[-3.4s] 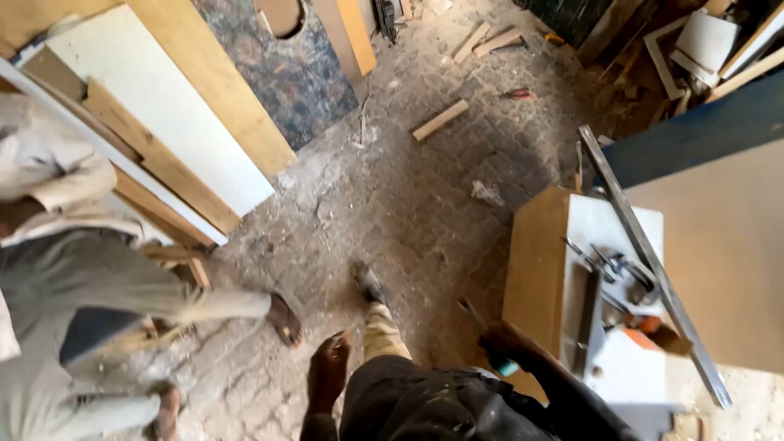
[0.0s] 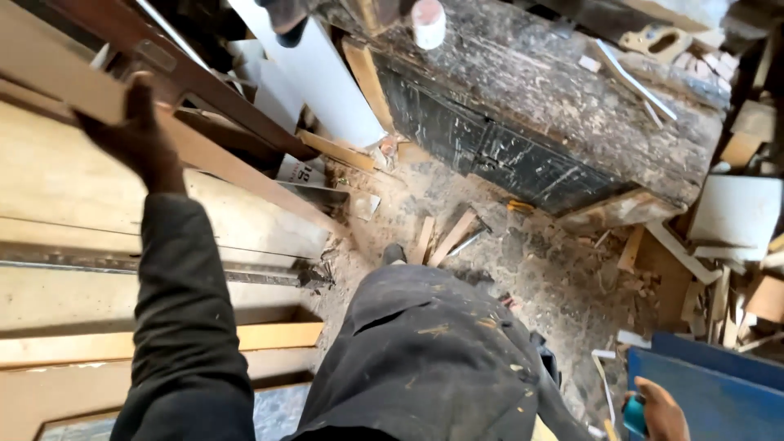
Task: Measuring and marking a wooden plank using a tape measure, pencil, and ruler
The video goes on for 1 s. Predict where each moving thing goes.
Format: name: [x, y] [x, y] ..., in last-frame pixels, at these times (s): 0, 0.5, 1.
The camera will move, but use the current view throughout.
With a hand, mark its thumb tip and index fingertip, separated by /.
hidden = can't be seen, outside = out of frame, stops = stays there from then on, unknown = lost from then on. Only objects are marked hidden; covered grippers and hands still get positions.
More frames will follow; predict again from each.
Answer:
long light wooden plank: [184, 145] [233, 143] [276, 141]
teal tape measure: [635, 414] [613, 335] [612, 348]
right hand: [640, 374]/[633, 376] [611, 306]/[606, 303] [610, 317]/[608, 310]

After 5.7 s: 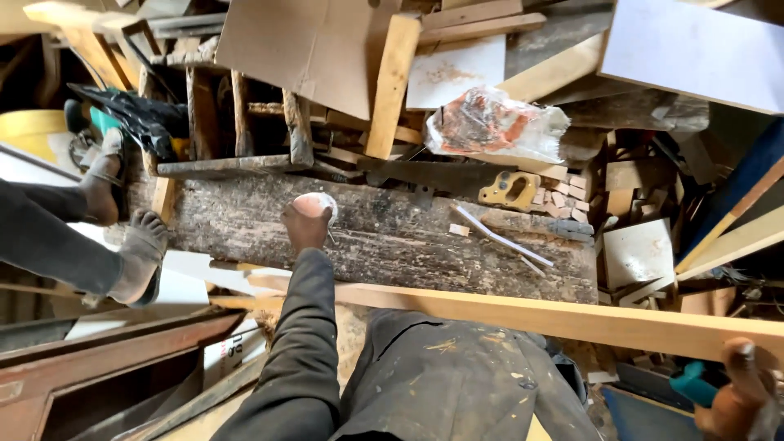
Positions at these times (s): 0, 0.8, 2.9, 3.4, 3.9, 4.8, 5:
long light wooden plank: [527, 315] [531, 300] [440, 298] [427, 271] [442, 272] [389, 255] [394, 253]
teal tape measure: [696, 385] [638, 344] hidden hidden hidden [600, 337] [599, 334]
white jar with pink lid: [315, 208] [264, 135] stops
left hand: [331, 210]/[290, 204] [294, 187]/[263, 168] [551, 323]/[529, 315] [487, 293]/[472, 288] [461, 275]/[441, 271] [402, 270]/[402, 249] [408, 267]/[406, 246]
right hand: [702, 367]/[742, 329] [677, 306]/[665, 312] unknown

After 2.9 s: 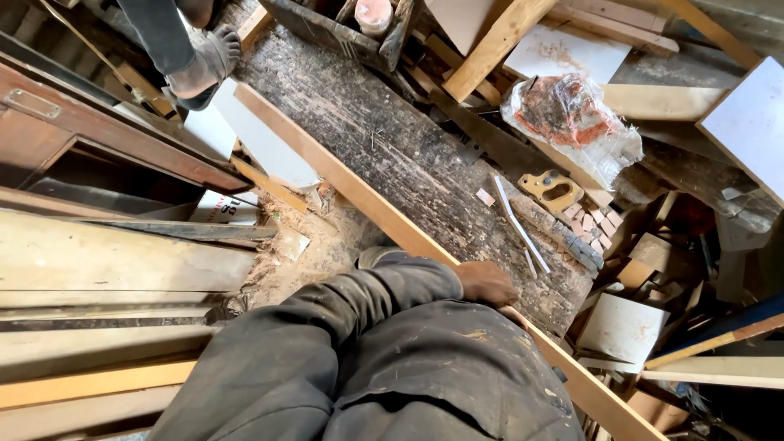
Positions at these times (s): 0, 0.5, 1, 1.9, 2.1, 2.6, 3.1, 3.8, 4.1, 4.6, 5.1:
long light wooden plank: [429, 254] [431, 223] [441, 233] [399, 198] stops
teal tape measure: hidden hidden hidden [546, 363] [547, 360] [540, 326] [505, 244] [545, 316] [551, 293] [484, 246] [457, 226]
left hand: [515, 315]/[499, 302] [476, 259]/[465, 251] [464, 231]/[447, 222] [412, 208]/[422, 192] [420, 208]/[428, 190] [482, 251]/[484, 238] [511, 256]/[511, 258] [550, 335]/[561, 330] [554, 310]/[542, 299] [460, 246]/[455, 236] [459, 238]/[452, 229]

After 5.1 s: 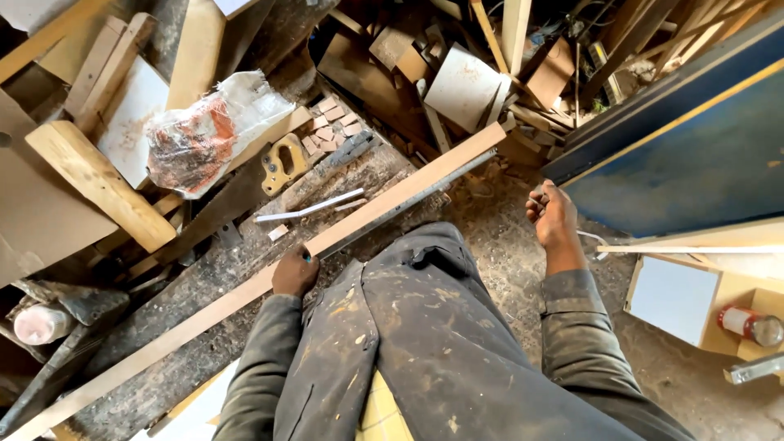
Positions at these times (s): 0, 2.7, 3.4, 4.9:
teal tape measure: [305, 257] [238, 295] [221, 307] [229, 302]
thin pencil: hidden hidden [368, 288] [333, 248]
left hand: [317, 260]/[309, 261] [242, 291]/[224, 288] [230, 306]/[220, 300] [239, 300]/[232, 303]

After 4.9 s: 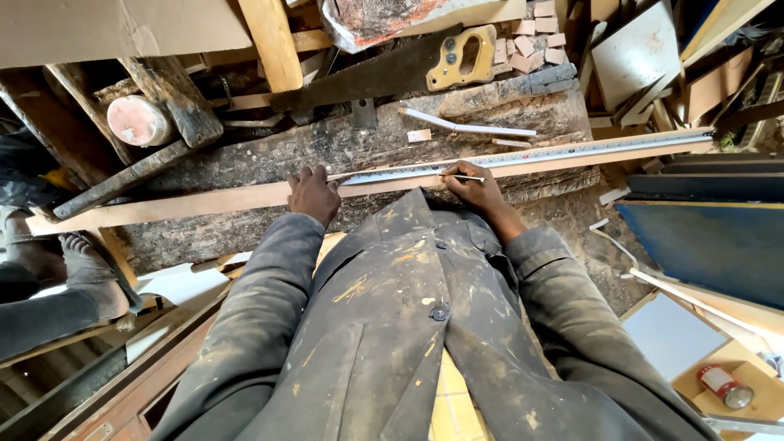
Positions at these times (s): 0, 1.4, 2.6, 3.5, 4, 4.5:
teal tape measure: [323, 183] [321, 179] [287, 184] [147, 202] [131, 192] [137, 193]
thin pencil: [463, 178] [462, 174] [547, 236] [362, 245] [234, 222] [209, 197]
left hand: [335, 185]/[324, 184] [336, 182]/[326, 182] [301, 185]/[290, 181] [160, 198]/[155, 193] [158, 195]/[157, 197] [165, 192]/[157, 192]
right hand: [446, 178]/[445, 173] [446, 178]/[444, 175] [521, 233]/[523, 227] [345, 249]/[350, 248] [212, 232]/[226, 229] [192, 198]/[196, 199]

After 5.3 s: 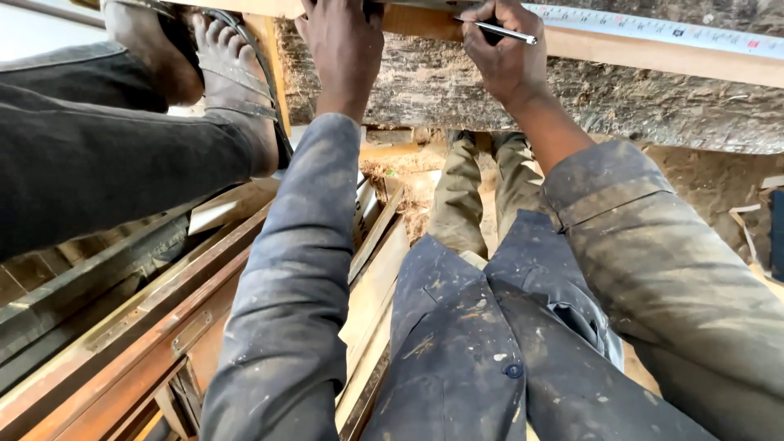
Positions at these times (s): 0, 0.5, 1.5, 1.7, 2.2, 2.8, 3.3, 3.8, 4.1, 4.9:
teal tape measure: [361, 9] [364, 4] [362, 41] [362, 129] [468, 141] [464, 134] [452, 147] [450, 150] [449, 157] [449, 161]
thin pencil: [499, 29] [499, 27] [548, 120] [592, 191] [666, 310] [660, 311] [669, 287] [654, 287] [647, 289] [700, 248]
left hand: outside [376, 5]/outside [379, 47]/[373, 52] [376, 126]/[367, 120] [479, 149]/[475, 151] [470, 138]/[465, 151] [463, 157]/[461, 150] [461, 163]/[461, 153] stops
right hand: [469, 22]/[470, 23] [470, 21]/[468, 23] [520, 134]/[526, 124] [599, 227]/[596, 214] [640, 293]/[641, 291] [639, 295]/[636, 295] [643, 272]/[644, 265] [630, 273]/[632, 266] [621, 275]/[623, 270] [653, 238]/[647, 223]

